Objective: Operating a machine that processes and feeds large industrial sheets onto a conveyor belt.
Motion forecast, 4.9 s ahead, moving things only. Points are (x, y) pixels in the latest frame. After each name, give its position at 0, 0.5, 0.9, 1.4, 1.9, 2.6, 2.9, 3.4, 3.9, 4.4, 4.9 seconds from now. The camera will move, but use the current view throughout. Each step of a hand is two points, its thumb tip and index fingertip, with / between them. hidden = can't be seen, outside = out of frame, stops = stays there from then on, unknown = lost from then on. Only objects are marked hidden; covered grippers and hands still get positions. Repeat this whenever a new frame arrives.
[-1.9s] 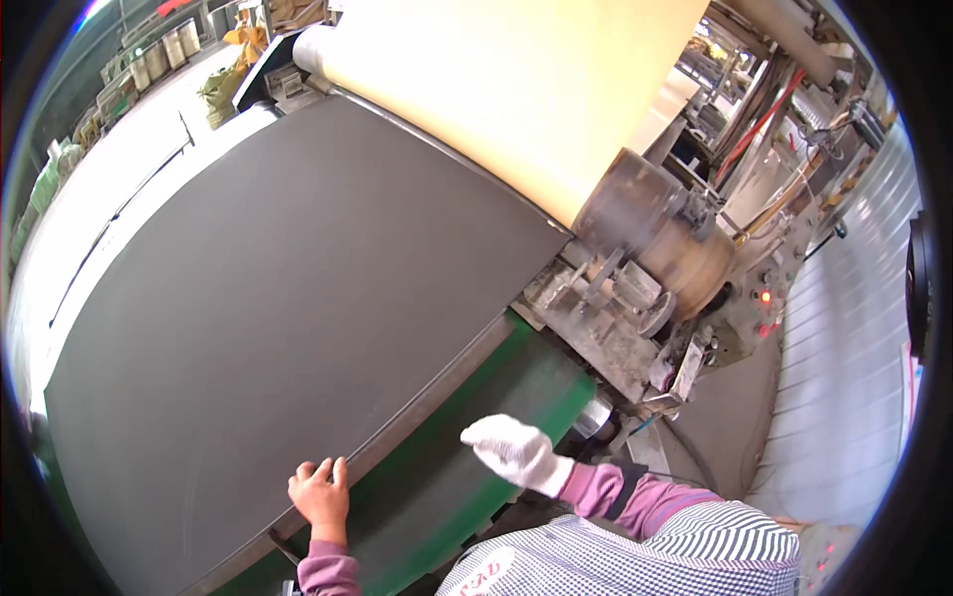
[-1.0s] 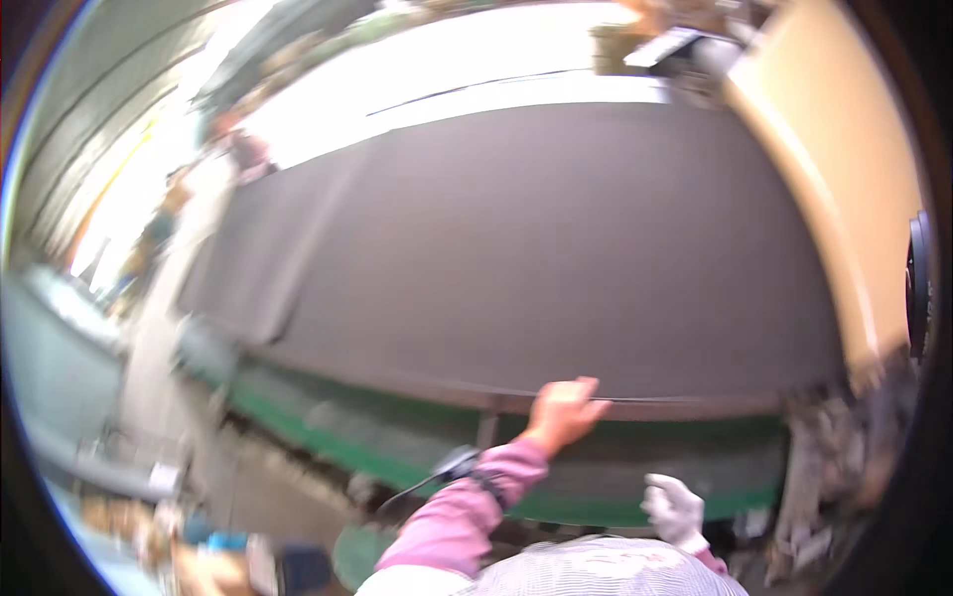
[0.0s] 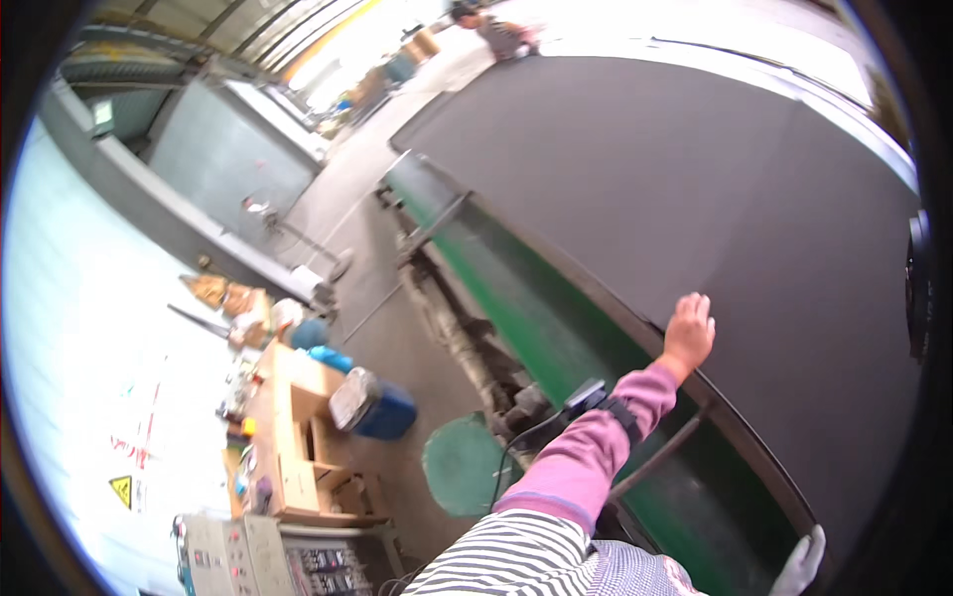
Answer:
large dark gray sheet: (826, 320) (898, 382) (906, 365) hidden hidden hidden hidden hidden hidden hidden hidden
large dark gray sheet: (610, 171) (728, 209) (703, 202) (843, 297) (889, 365) (856, 320) (828, 252) (879, 335) (871, 279) (874, 231) (886, 264)
large dark gray sheet: hidden hidden hidden hidden hidden (540, 110) (540, 110) (540, 110) (540, 110) (667, 173) (690, 192)
left hand: (713, 321)/(704, 295) (685, 352)/(675, 313) (639, 304)/(628, 290) (668, 346)/(672, 340) (745, 423)/(747, 410) (714, 402)/(714, 386) (755, 422)/(744, 410) (729, 357)/(719, 350) (744, 381)/(732, 361) (654, 300)/(643, 269) (642, 286)/(634, 282)
right hand: (812, 536)/(821, 525) (797, 436)/(809, 415) (804, 468)/(825, 440) (840, 519)/(852, 505) (769, 571)/(781, 564) (718, 579)/(721, 574) (752, 545)/(746, 544) (748, 540)/(748, 535) (798, 501)/(813, 486) (779, 388)/(792, 365) (817, 435)/(829, 402)

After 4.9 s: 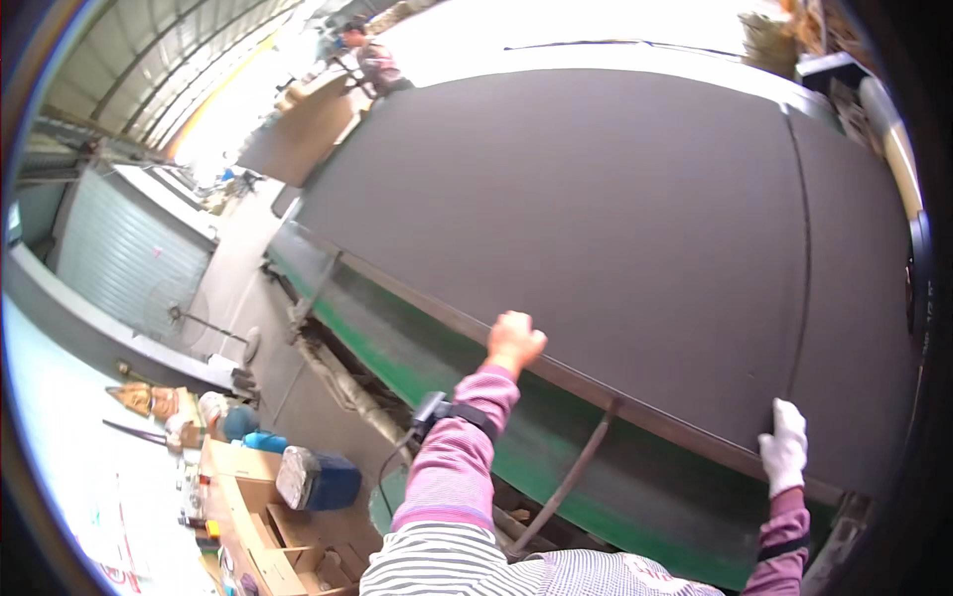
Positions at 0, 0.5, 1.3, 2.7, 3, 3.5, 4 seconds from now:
large dark gray sheet: (573, 216) (698, 251) (782, 296) (749, 267) (723, 239) (781, 263) (818, 267)
large dark gray sheet: hidden hidden hidden (436, 186) (440, 168) (532, 192) (534, 203)
left hand: (534, 332)/(526, 329) (545, 355)/(546, 348) (647, 395)/(652, 378) (639, 397)/(636, 367) (518, 284)/(513, 280) (535, 330)/(521, 309) (515, 321)/(510, 313)
right hand: (774, 439)/(782, 404) (805, 449)/(820, 428) (737, 517)/(749, 504) (753, 528)/(757, 517) (733, 432)/(741, 408) (634, 362)/(644, 335) (757, 406)/(763, 368)

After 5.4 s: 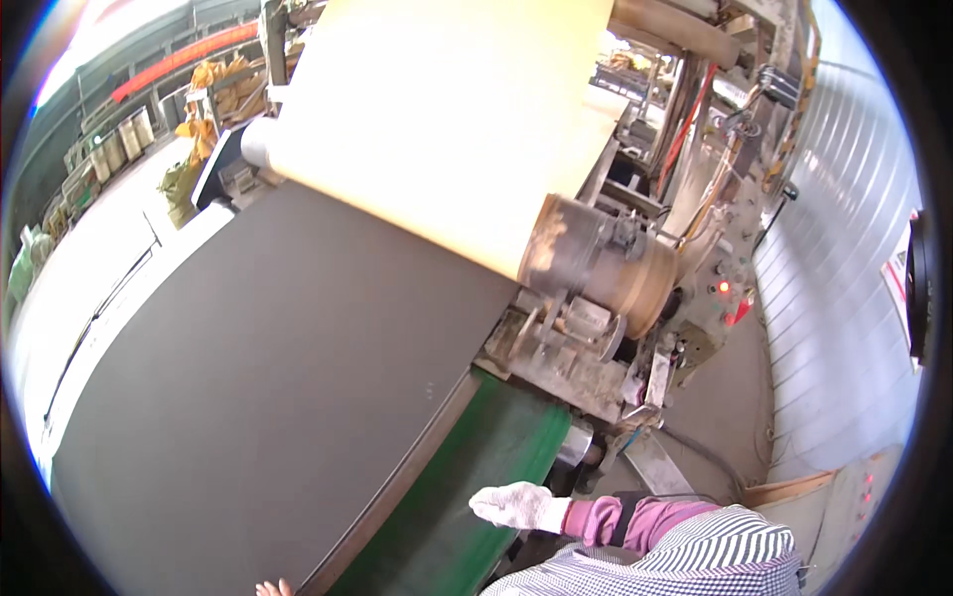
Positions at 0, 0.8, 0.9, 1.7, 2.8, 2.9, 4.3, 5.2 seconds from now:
large dark gray sheet: (268, 380) (277, 367) (282, 372) (244, 415) (361, 284) (357, 278) hidden hidden
large dark gray sheet: hidden hidden hidden (132, 574) (201, 443) (198, 438) (290, 313) (290, 313)
left hand: (287, 585)/(277, 572) (286, 595)/(269, 577) (288, 595)/(272, 578) (261, 580)/(244, 577) outside outside (304, 498)/(297, 481) (299, 515)/(287, 494)
right hand: (478, 513)/(473, 506) (497, 522)/(493, 515) (497, 521)/(493, 514) (428, 489)/(407, 479) (411, 400)/(400, 394) (418, 390)/(412, 389) (711, 307)/(707, 305) (713, 253)/(718, 258)

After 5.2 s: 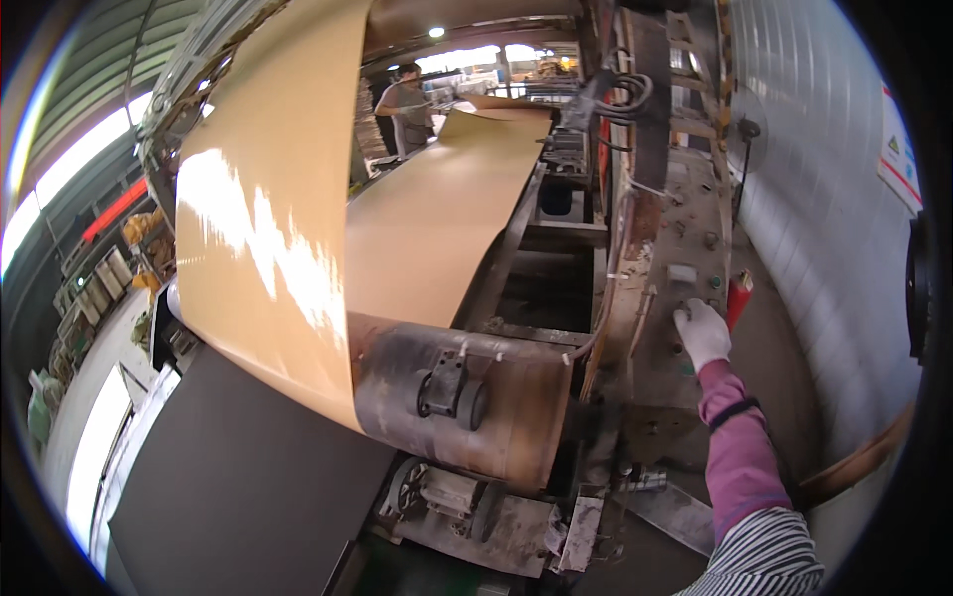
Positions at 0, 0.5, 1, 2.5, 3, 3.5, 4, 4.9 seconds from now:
large dark gray sheet: (238, 484) (248, 527) (254, 510) hidden hidden hidden hidden hidden
large dark gray sheet: hidden hidden hidden (253, 481) (253, 481) (253, 481) (253, 481) (233, 533)
left hand: outside outside/(315, 591) unknown
right hand: (683, 311)/(692, 311) outside/(465, 588) outside (693, 315)/(704, 320) (685, 317)/(698, 314) stops

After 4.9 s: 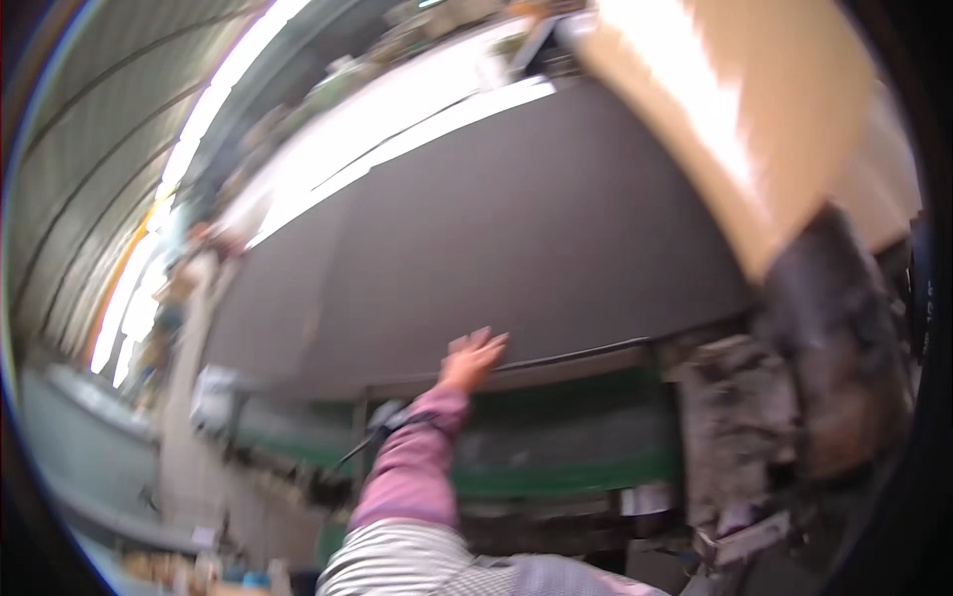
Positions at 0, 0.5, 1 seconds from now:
large dark gray sheet: (521, 238) (512, 243) (559, 228)

